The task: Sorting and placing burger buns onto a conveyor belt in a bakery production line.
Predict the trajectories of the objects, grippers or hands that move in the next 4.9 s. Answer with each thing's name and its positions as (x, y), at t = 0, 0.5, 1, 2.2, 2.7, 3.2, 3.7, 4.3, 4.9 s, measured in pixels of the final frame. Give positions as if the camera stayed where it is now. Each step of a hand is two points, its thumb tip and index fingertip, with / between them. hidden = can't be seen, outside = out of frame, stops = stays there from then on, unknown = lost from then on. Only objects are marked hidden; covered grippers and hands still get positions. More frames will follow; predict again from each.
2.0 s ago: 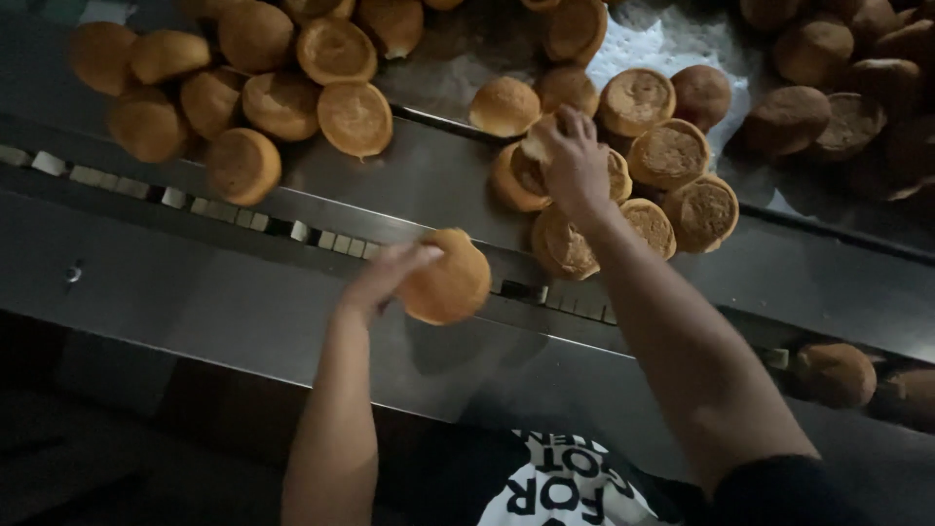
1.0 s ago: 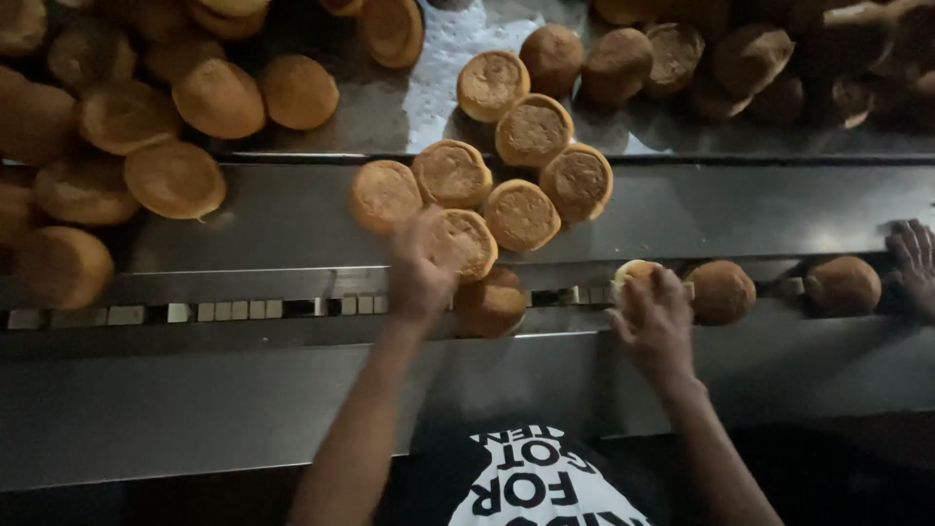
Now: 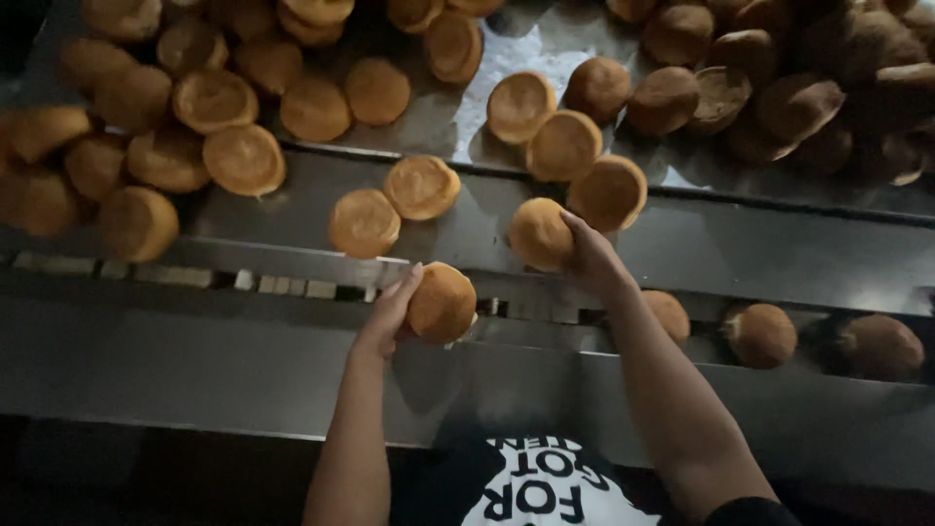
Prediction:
golden burger bun: (441, 302) (494, 308) (764, 379) (764, 379) (764, 379) (764, 379) hidden hidden hidden
golden burger bun: (542, 234) (611, 325) (687, 329) (687, 329) hidden hidden hidden hidden hidden
golden burger bun: (608, 193) (608, 193) (558, 207) (499, 368) (451, 315) (464, 336) (464, 336) (464, 336) hidden
golden burger bun: (564, 146) (564, 146) (541, 153) (569, 329) (564, 320) (601, 342) (601, 342) (601, 342) hidden
golden burger bun: (522, 107) (522, 107) (529, 101) (620, 310) (679, 358) (679, 358) (679, 358) hidden hidden
golden burger bun: (364, 224) (364, 224) (364, 224) (364, 224) (364, 224) (346, 229) (318, 304) (400, 300) (400, 300)
golden burger bun: (421, 187) (421, 187) (421, 187) (421, 187) (421, 187) (403, 207) (435, 295) (484, 312) hidden
golden burger bun: (244, 159) (244, 159) (244, 159) (244, 159) (244, 159) (244, 159) (244, 159) (221, 157) (245, 186)
golden burger bun: (314, 108) (314, 108) (314, 108) (314, 108) (314, 108) (314, 108) (314, 108) (314, 108) (292, 104)
left hand: (428, 263)/(423, 277) (482, 293)/(476, 279) (512, 223)/(476, 220) (477, 370)/(497, 324) (485, 339)/(469, 298) (384, 270)/(367, 218) (308, 277)/(304, 278) (283, 208)/(243, 167) (251, 197)/(274, 207)
right hand: (560, 214)/(551, 225) (629, 313)/(631, 281) (552, 234)/(575, 192) (560, 338)/(548, 287) (557, 361)/(546, 324) (440, 259)/(415, 209) (454, 270)/(460, 263) (479, 281)/(495, 260) (297, 149)/(294, 81)

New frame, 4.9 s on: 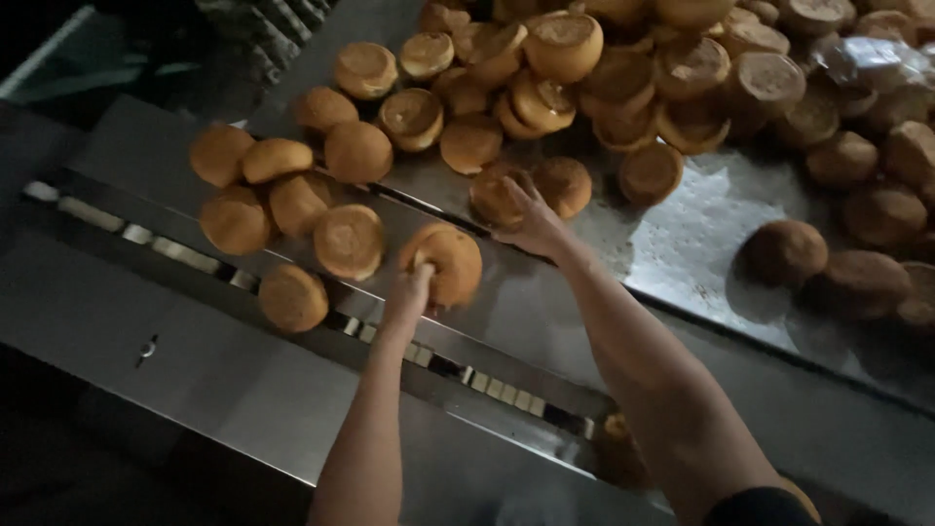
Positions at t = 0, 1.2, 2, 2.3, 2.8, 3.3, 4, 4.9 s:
golden burger bun: (441, 263) outside outside outside outside outside hidden hidden
golden burger bun: (500, 194) (747, 502) outside outside hidden hidden hidden hidden
golden burger bun: (292, 298) (292, 298) (546, 447) (594, 519) outside outside outside hidden
golden burger bun: hidden outside (463, 458) (465, 465) outside stops
golden burger bun: (348, 241) (348, 241) (348, 241) (348, 241) (344, 241) (514, 409) (580, 448) outside
golden burger bun: (299, 203) (299, 203) (299, 203) (299, 203) (299, 203) (299, 203) (318, 208) (606, 443)
left hand: (432, 267)/(440, 275) (526, 375)/(489, 371) (421, 357)/(400, 350) (435, 351)/(431, 343) (367, 272)/(345, 225) (488, 386)/(490, 391) (341, 232)/(321, 207) (266, 243)/(231, 213)
right hand: (491, 236)/(506, 172) outside/(731, 471) (537, 443)/(541, 403) (633, 449)/(634, 412) (704, 483)/(713, 460) (524, 447)/(537, 394) (574, 473)/(583, 436) (606, 471)/(594, 431)

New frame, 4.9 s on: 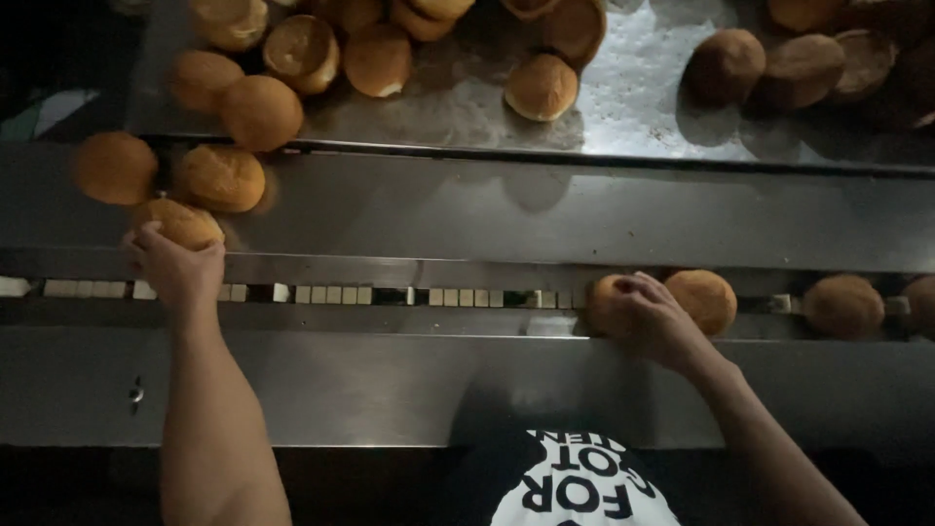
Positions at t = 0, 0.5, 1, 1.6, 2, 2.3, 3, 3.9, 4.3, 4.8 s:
golden burger bun: (618, 304) (716, 308) (815, 289) (815, 289) (815, 289) (815, 289) hidden hidden hidden hidden
golden burger bun: (178, 228) (537, 293) (615, 308) (792, 290) (792, 290) (792, 290) (792, 290) hidden hidden hidden
golden burger bun: (221, 177) (221, 177) (221, 177) (466, 261) (548, 288) outside stops
golden burger bun: hidden hidden hidden hidden hidden hidden (717, 20) (791, 311) (820, 324) outside
golden burger bun: hidden hidden hidden hidden outside outside (577, 7) (813, 176) (723, 320) outside
left hand: (213, 247)/(159, 229) (535, 330)/(543, 302) (371, 203)/(334, 185) (471, 299)/(451, 242) (519, 280)/(499, 240) (469, 83)/(422, 21) (544, 54)/(513, 10) (667, 146)/(626, 133) (605, 305)/(566, 284) (640, 285)/(616, 256)
right hand: (624, 334)/(603, 303) (643, 335)/(641, 295) (614, 324)/(630, 307) (594, 316)/(595, 281) (640, 240)/(643, 218) (653, 114)/(666, 97) (699, 45)/(698, 34) (657, 345)/(648, 332) (704, 329)/(726, 300) (676, 200)/(710, 159)

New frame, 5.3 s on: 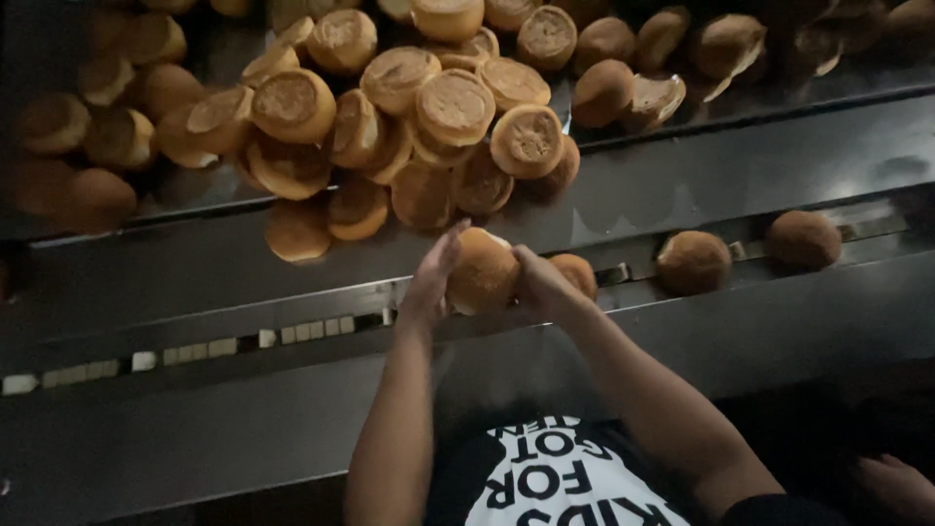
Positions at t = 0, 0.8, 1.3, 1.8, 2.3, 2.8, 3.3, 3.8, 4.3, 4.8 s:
golden burger bun: (481, 270) (632, 269) (632, 269) (632, 269) (632, 269) (632, 269) (632, 269) hidden hidden hidden
golden burger bun: (527, 140) (518, 191) (505, 309) (639, 264) (639, 264) (639, 264) (639, 264) (639, 264) (639, 264) hidden
golden burger bun: hidden hidden (577, 218) (573, 215) (541, 223) (565, 284) (641, 274) stops
golden burger bun: hidden hidden (505, 216) (504, 210) (480, 179) (445, 219) (522, 288) (625, 263) stops
golden burger bun: hidden hidden (531, 155) (531, 155) (531, 155) (531, 155) (508, 184) (475, 249) (538, 287) (576, 282)
golden burger bun: hidden hidden hidden hidden hidden hidden (420, 262) (418, 231) (386, 205) (405, 245)
golden burger bun: hidden hidden hidden hidden hidden hidden (436, 181) (415, 172) (385, 147) (410, 175)
left hand: (468, 237)/(473, 226) (475, 262)/(473, 253) (488, 247)/(464, 233) (511, 267)/(520, 214) (488, 189)/(474, 175) (435, 185)/(426, 201) (496, 292)/(489, 284) (432, 255)/(411, 207) (398, 204)/(377, 188) (364, 244)/(396, 237)
right hand: (505, 250)/(498, 265) (517, 183)/(513, 173) (515, 280)/(513, 259) (566, 255)/(573, 201) (538, 264)/(540, 202) (579, 311)/(570, 262) (512, 230)/(522, 170) (482, 244)/(474, 229) (549, 276)/(533, 247) (465, 289)/(476, 208)

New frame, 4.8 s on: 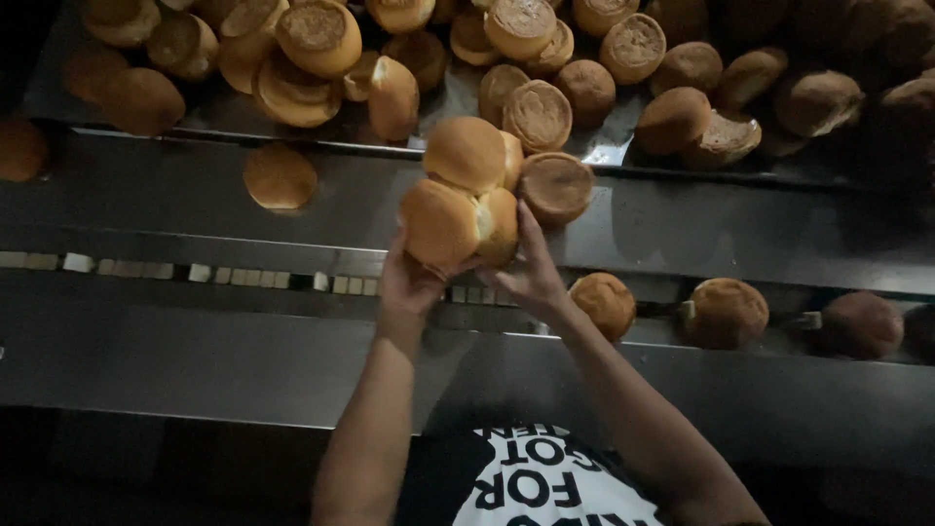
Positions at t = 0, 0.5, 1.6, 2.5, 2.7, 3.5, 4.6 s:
golden burger bun: (440, 222) (408, 195) (391, 186) (428, 241) (472, 290) (493, 297) (614, 312)
golden burger bun: (466, 153) (441, 144) (448, 151) (475, 201) (519, 275) (602, 304) (722, 323)
golden burger bun: (497, 226) (524, 280) (864, 316) (864, 316) (864, 316) hidden hidden
golden burger bun: (508, 158) (490, 176) (719, 305) (719, 305) (719, 305) (719, 305) hidden
golden burger bun: (557, 187) (557, 187) (535, 202) (629, 295) (761, 318) stops
golden burger bun: (536, 117) (536, 117) (536, 117) (536, 117) (536, 117) (536, 117) (505, 318)
golden burger bun: hidden hidden (555, 124) (555, 124) (555, 124) (555, 124) (371, 279)
left hand: (400, 211)/(431, 212) (378, 199)/(403, 193) (359, 188)/(381, 184) (401, 228)/(414, 243) (461, 262)/(457, 275) (500, 299)/(491, 286) (403, 302)/(355, 254)
right hand: (487, 282)/(519, 204) (530, 286)/(518, 250) (563, 208)/(565, 183) (603, 320)/(609, 272) (517, 311)/(513, 241) (587, 281)/(607, 241) (526, 288)/(525, 281)

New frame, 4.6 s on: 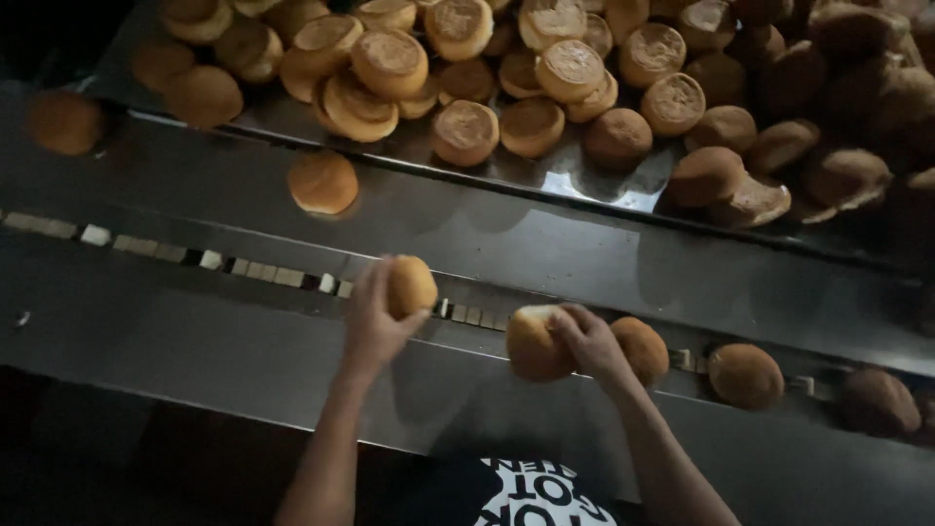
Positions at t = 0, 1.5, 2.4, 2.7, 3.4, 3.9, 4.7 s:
golden burger bun: (541, 342) (751, 348) hidden hidden hidden hidden hidden
golden burger bun: (409, 288) (629, 331) hidden hidden hidden hidden hidden
golden burger bun: (321, 183) (341, 176) (399, 283) (602, 214) stops
golden burger bun: (465, 131) (465, 131) (528, 283) (520, 310) (660, 230) stops
golden burger bun: (570, 70) (570, 70) (570, 70) (570, 70) (573, 68) (516, 76) (337, 264)
brown burger bun: (706, 177) (706, 177) (706, 177) (706, 177) (706, 177) (663, 170) (473, 312)
left hand: (434, 314)/(392, 262) (374, 211)/(340, 171) (422, 308)/(406, 277) (421, 233)/(404, 208) (580, 136)/(581, 81) (499, 90)/(498, 67) (298, 264)/(313, 260)
right hand: (553, 316)/(550, 310) (544, 275)/(569, 245) (550, 291)/(554, 255) (534, 333)/(547, 311) (678, 259)/(695, 235) (644, 197)/(682, 161) (483, 347)/(476, 297)

